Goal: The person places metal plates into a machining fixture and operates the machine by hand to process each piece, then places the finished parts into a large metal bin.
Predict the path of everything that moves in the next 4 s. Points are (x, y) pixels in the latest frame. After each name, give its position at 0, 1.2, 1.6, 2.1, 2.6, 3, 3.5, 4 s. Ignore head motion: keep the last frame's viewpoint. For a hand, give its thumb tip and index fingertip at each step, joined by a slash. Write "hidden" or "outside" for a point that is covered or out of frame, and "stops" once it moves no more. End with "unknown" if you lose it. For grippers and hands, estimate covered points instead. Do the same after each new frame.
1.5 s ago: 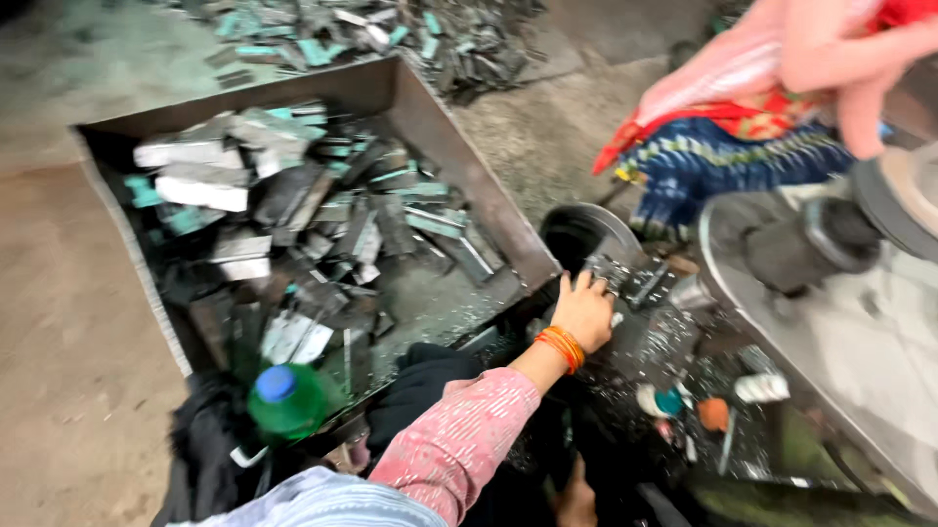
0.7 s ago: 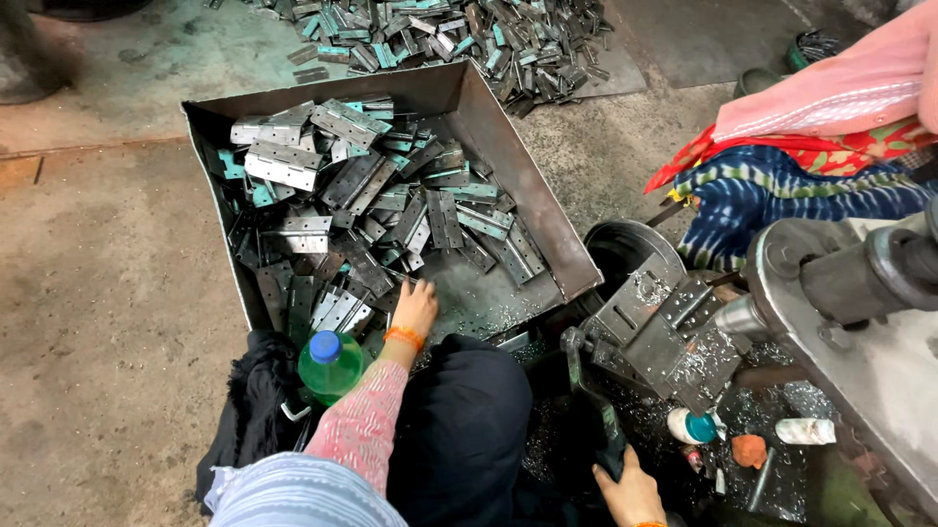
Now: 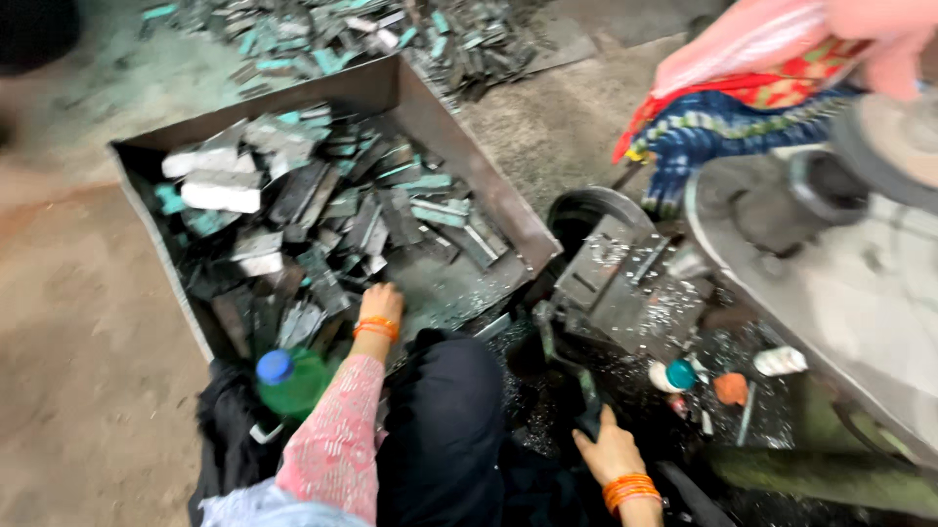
black-handled machine lever: (583, 395) (592, 404) (568, 428) (584, 421) (578, 419) (562, 432) (582, 415) (570, 428)
steel hinge plate: (377, 285) (637, 272) (640, 270) (638, 262) (632, 274) (632, 272) (637, 269) (644, 266)
left hand: (397, 299)/(397, 300) (590, 327)/(610, 314) (595, 334)/(599, 322) (602, 317)/(602, 308) (603, 313)/(605, 304) (611, 308)/(611, 301) (619, 304)/(621, 283) (620, 300)/(622, 283)
right hand: (576, 432)/(609, 403) (577, 441)/(613, 408) (553, 458)/(586, 430) (571, 454)/(604, 419) (567, 453)/(602, 419) (550, 460)/(580, 431) (571, 448)/(605, 416) (559, 459)/(593, 430)

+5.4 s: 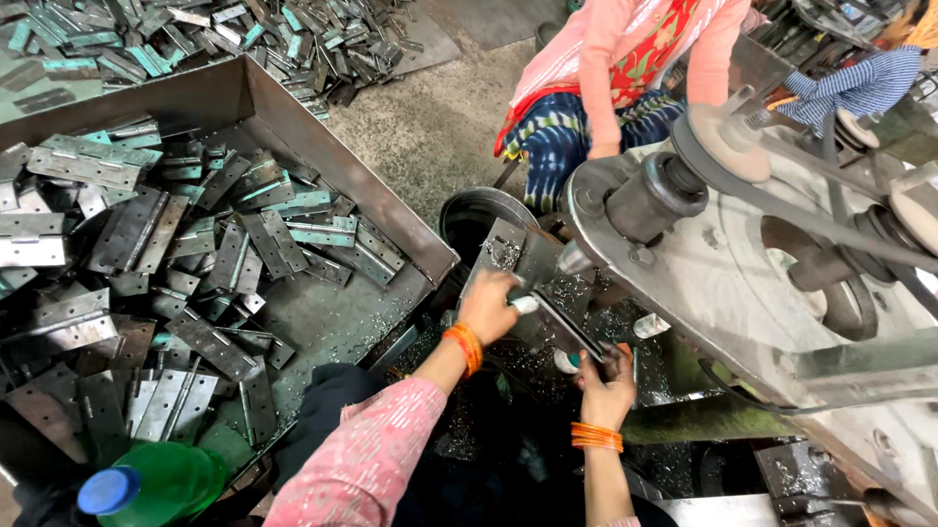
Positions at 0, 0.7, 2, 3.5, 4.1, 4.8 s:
black-handled machine lever: (525, 432) (511, 416) (505, 415) (511, 409) (505, 419) (497, 434)
steel hinge plate: (566, 325) (525, 304) (524, 279) (528, 270) (533, 266) (538, 266)
left hand: (519, 308)/(515, 289) (503, 342)/(507, 320) (514, 318)/(511, 310) (513, 317)/(516, 307) (516, 313)/(517, 304) (524, 314)/(523, 298)
right hand: (575, 356)/(592, 345) (503, 449)/(531, 402) (501, 452)/(525, 416) (509, 441)/(530, 402) (502, 451)/(524, 413) (492, 461)/(515, 427)

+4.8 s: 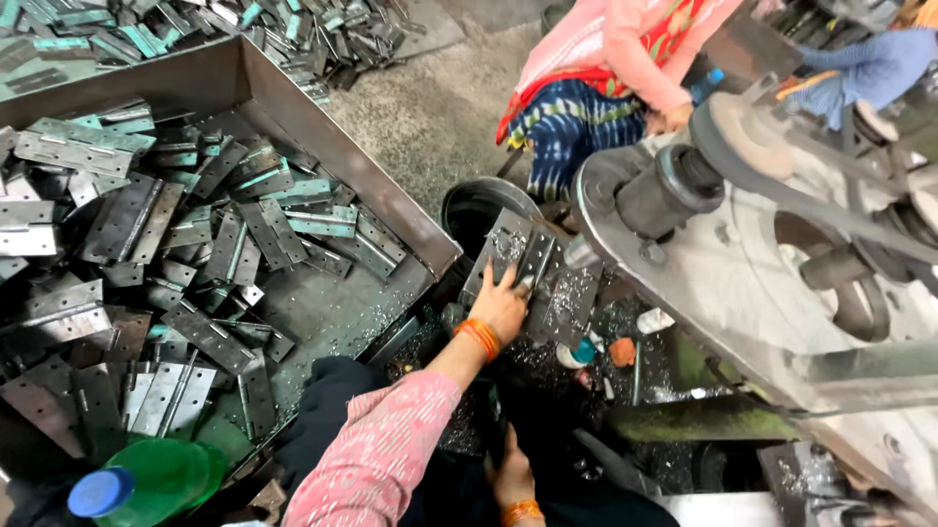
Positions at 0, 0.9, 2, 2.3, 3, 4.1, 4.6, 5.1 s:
black-handled machine lever: (494, 427) (503, 422) (502, 380) (503, 377) (503, 393) (509, 403) (507, 405) (500, 422)
steel hinge plate: hidden hidden hidden (343, 335) (475, 279) (538, 266) stops
left hand: (524, 309)/(524, 292) (527, 290)/(524, 270) (292, 348)/(287, 319) (330, 351)/(339, 321) (459, 283)/(468, 255) (505, 341)/(508, 319) (502, 336)/(510, 317) (511, 330)/(506, 320)
right hand: (488, 454)/(512, 421) (495, 444)/(519, 412) (510, 425)/(533, 392) (510, 425)/(532, 392) (500, 434)/(528, 396) (503, 437)/(529, 397) (502, 444)/(526, 405) (493, 449)/(520, 413)

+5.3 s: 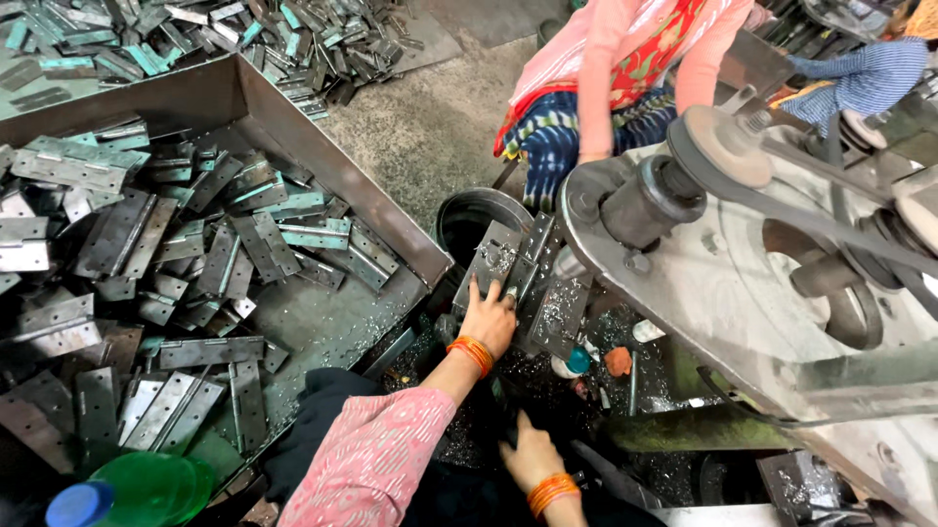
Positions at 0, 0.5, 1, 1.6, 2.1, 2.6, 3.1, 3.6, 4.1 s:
black-handled machine lever: (503, 413) (503, 411) (488, 430) (488, 434) (507, 411) (492, 429) (509, 406) (517, 403) (536, 409)
steel hinge plate: (535, 261) (534, 256) (536, 252) (532, 267) (533, 266) (544, 254) (522, 298) (536, 303) (556, 324)
left hand: (507, 322)/(505, 316) (510, 320)/(505, 316) (509, 319)/(505, 314) (520, 304)/(518, 293) (520, 308)/(516, 292) (527, 288)/(528, 267) (500, 351)/(498, 342) (522, 337)/(523, 324) (514, 299)/(514, 280)
right hand: (499, 447)/(522, 412) (501, 438)/(525, 402) (479, 461)/(504, 426) (480, 463)/(506, 427) (504, 443)/(526, 406) (485, 460)/(513, 424) (502, 442)/(525, 407) (511, 420)/(534, 393) (577, 354)/(589, 347)

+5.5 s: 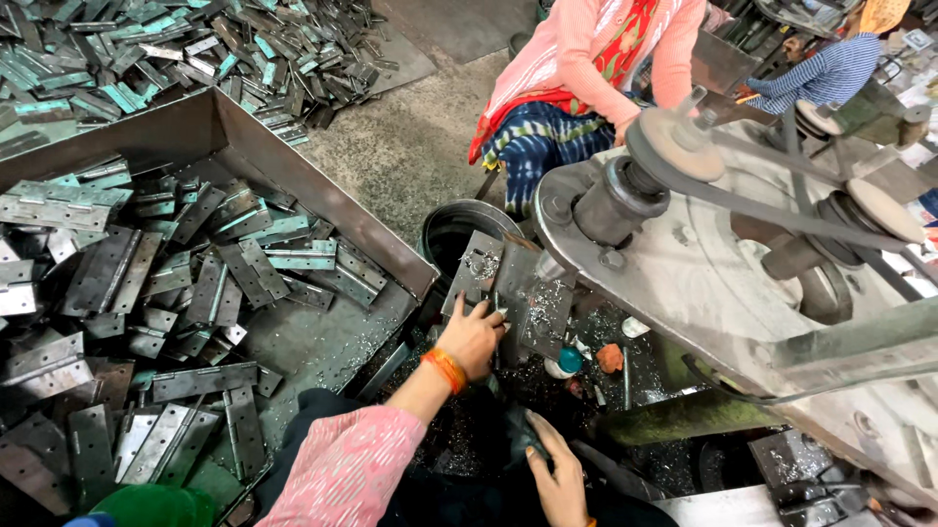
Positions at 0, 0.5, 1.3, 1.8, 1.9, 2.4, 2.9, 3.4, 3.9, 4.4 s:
black-handled machine lever: (517, 425) (524, 430) (503, 450) (515, 439) (514, 436) (494, 454) (500, 460) (513, 411) (505, 401) (503, 401)
steel hinge plate: (495, 325) (510, 306) (506, 288) (511, 285) (513, 279) (514, 273) (524, 264) hidden hidden hidden
steel hinge plate: (242, 429) (242, 429) (242, 429) (242, 429) (242, 429) (242, 429) (242, 429) (242, 429) (246, 403) (254, 405)
left hand: (488, 353)/(502, 329) (494, 346)/(494, 331) (497, 327)/(495, 321) (497, 321)/(496, 314) (501, 316)/(501, 308) (507, 329)/(499, 312) (512, 310)/(507, 296) (423, 315)/(413, 293) (276, 424)/(262, 401) (271, 416)/(247, 391)
right hand: (533, 451)/(534, 418) (530, 466)/(551, 435) (502, 496)/(531, 464) (517, 482)/(542, 449) (518, 480)/(542, 445) (491, 503)/(520, 460) (495, 502)/(520, 467) (518, 456)/(539, 420) stops

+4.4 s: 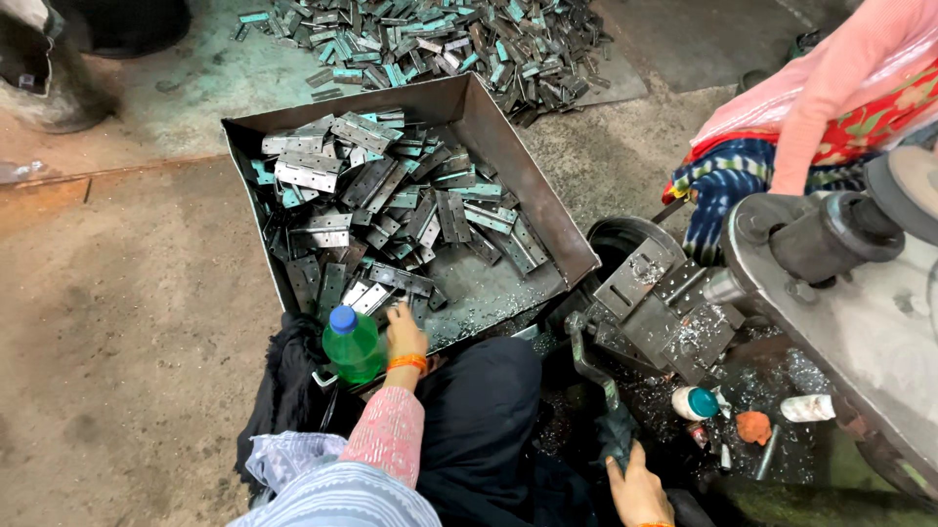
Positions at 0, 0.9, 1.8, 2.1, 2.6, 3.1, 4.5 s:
black-handled machine lever: (613, 410) (610, 431) (594, 447) (593, 445) (584, 450) (614, 432) (622, 433)
steel hinge plate: (415, 312) (659, 326) (694, 309) (695, 305) (687, 304) (691, 300) (696, 292)
left hand: (417, 331)/(408, 304) (614, 328)/(618, 302) (630, 352)/(638, 335) (637, 346)/(636, 333) (634, 337)/(636, 327) (648, 327)/(654, 315) (648, 321)/(656, 308)
right hand: (610, 460)/(637, 439) (598, 470)/(631, 447) (574, 483)/(608, 465) (570, 483)/(611, 462) (562, 493)/(603, 473) (598, 472)/(633, 449) (609, 469)/(644, 444)

